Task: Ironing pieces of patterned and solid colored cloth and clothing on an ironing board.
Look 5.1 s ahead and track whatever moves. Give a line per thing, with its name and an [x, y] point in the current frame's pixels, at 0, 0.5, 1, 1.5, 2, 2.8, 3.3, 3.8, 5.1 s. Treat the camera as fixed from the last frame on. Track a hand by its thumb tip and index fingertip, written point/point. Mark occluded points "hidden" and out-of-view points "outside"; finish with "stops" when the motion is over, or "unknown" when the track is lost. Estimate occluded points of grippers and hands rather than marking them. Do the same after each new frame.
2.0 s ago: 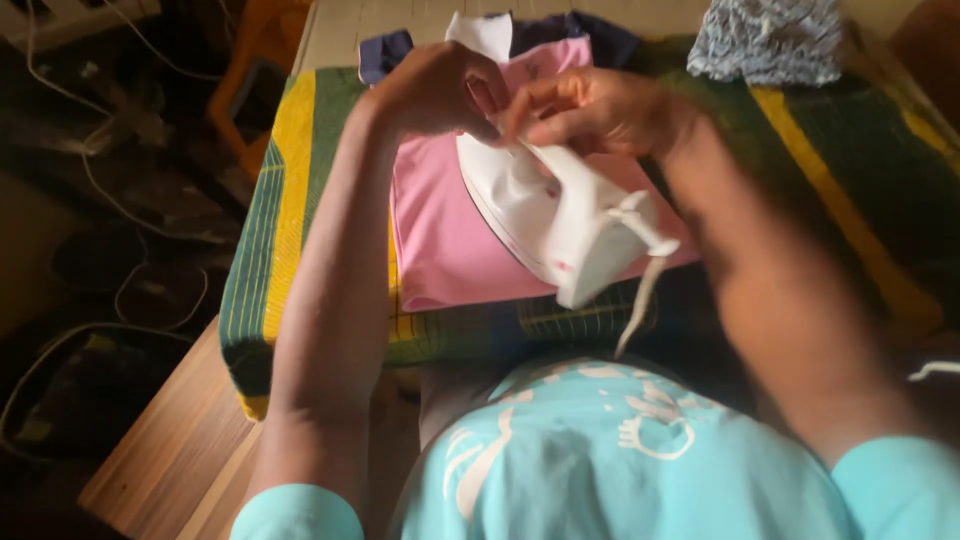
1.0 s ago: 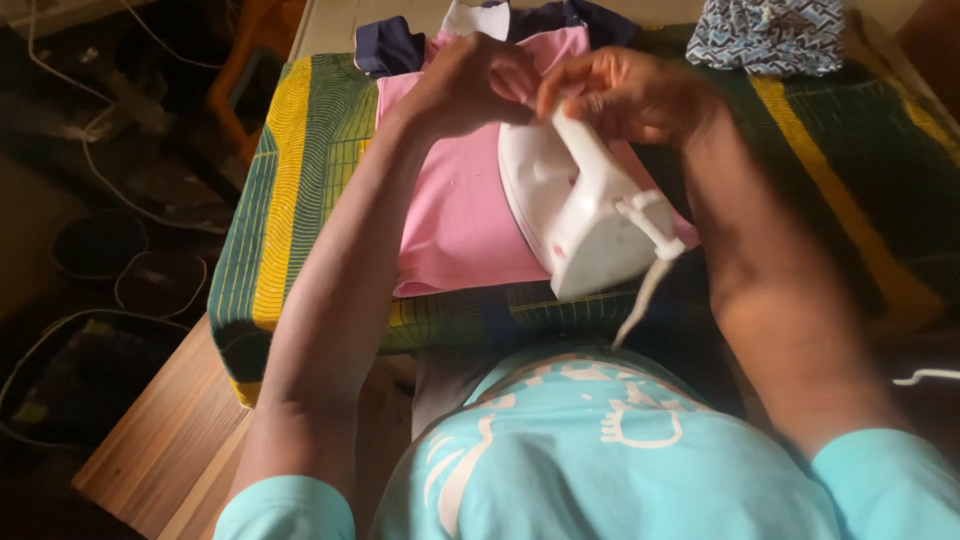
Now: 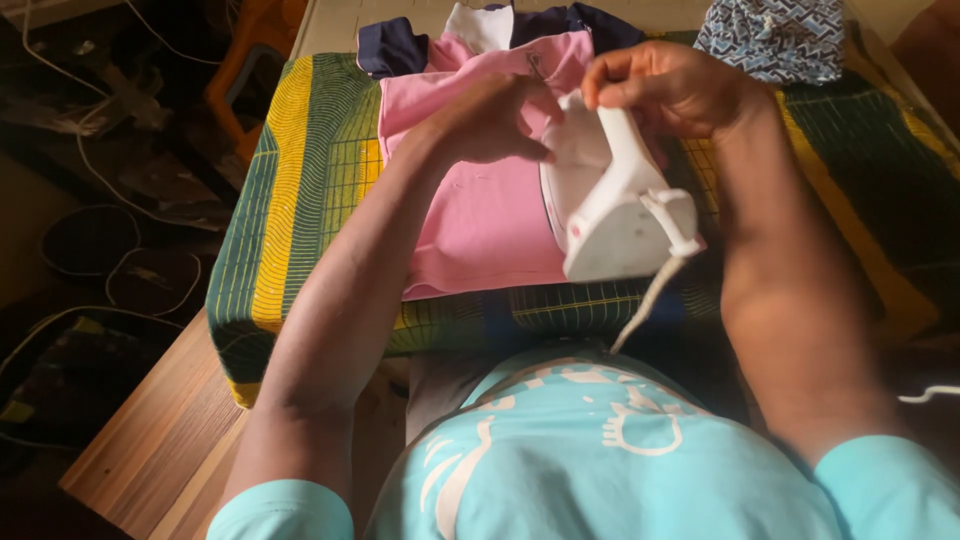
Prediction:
white electric iron: [612, 192] [622, 193] [620, 182] [584, 203] [563, 195] [510, 194] [482, 200] [484, 179] [485, 212]
left hand: [550, 156]/[560, 109] [528, 179]/[538, 139] [528, 147]/[532, 110] [539, 118]/[546, 89] [514, 117]/[514, 81] [475, 126]/[476, 91] [437, 136]/[449, 99] [437, 125]/[445, 86] [422, 97]/[432, 85]
right hand: [609, 104]/[593, 106] [619, 98]/[610, 110] [613, 87]/[582, 90] [592, 115]/[549, 112] [571, 126]/[520, 103] [525, 135]/[497, 110] [488, 143]/[447, 114] [492, 141]/[451, 80] [483, 156]/[431, 130]

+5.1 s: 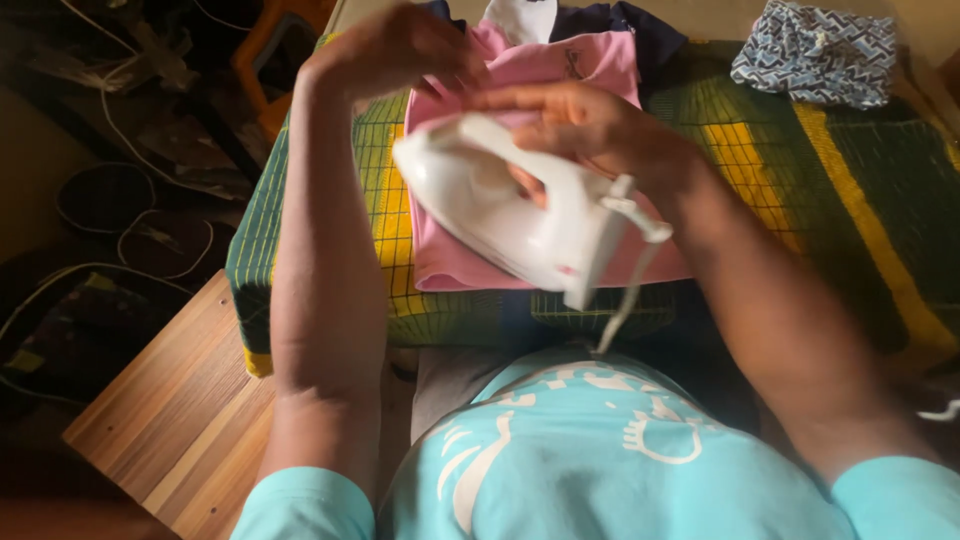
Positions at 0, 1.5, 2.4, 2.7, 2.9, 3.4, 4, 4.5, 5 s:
white electric iron: [518, 206] [506, 255] [593, 232] [644, 230] [688, 216] [539, 251] [544, 263] [601, 217] [652, 206]
left hand: [460, 83]/[471, 72] [477, 185]/[473, 164] [478, 254]/[453, 227] [429, 233]/[405, 225] [426, 233]/[399, 238] [386, 200]/[379, 192] [416, 129]/[427, 128] [513, 160]/[496, 116] [548, 215]/[518, 150]
right hand: [525, 148]/[470, 117] [525, 202]/[462, 166] [621, 165]/[563, 144] [668, 173]/[614, 144] [727, 157]/[660, 133] [553, 217]/[482, 180] [551, 222]/[478, 183] [601, 158]/[557, 119] [656, 141]/[632, 98]

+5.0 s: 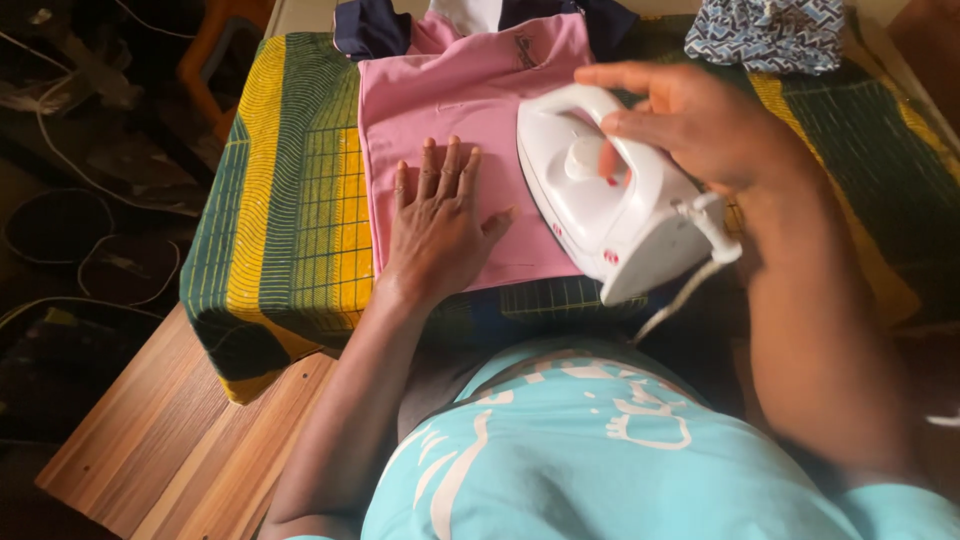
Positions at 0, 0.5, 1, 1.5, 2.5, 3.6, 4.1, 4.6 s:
white electric iron: [612, 191] [627, 193] [661, 173] [688, 201] [670, 184] [607, 234] [529, 249] [522, 253]
left hand: [510, 211]/[471, 147] [513, 212]/[473, 148] [512, 213]/[474, 150] [509, 213]/[472, 149] [479, 217]/[447, 148] [419, 174]/[393, 137] [398, 177]/[385, 154] [401, 180]/[385, 152]
right hand: [606, 124]/[579, 80] [620, 113]/[595, 81] [652, 89]/[641, 61] [676, 122]/[653, 93] [669, 117]/[642, 78] [627, 185]/[568, 147] [505, 213]/[476, 199] [505, 218]/[469, 208]

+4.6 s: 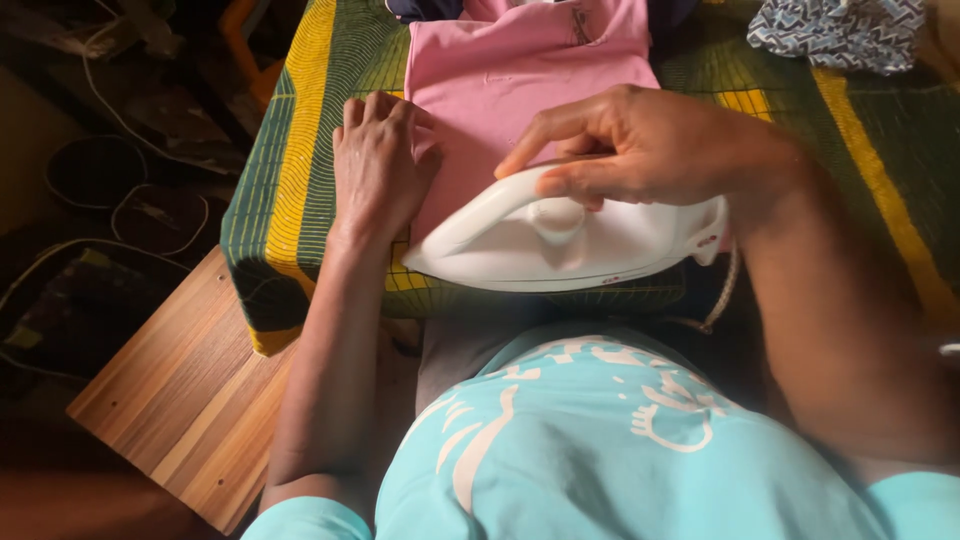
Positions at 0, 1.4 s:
white electric iron: [562, 233] [570, 118]
left hand: [437, 154]/[423, 124] [446, 157]/[428, 95]
right hand: [550, 195]/[512, 184] [546, 38]/[539, 40]

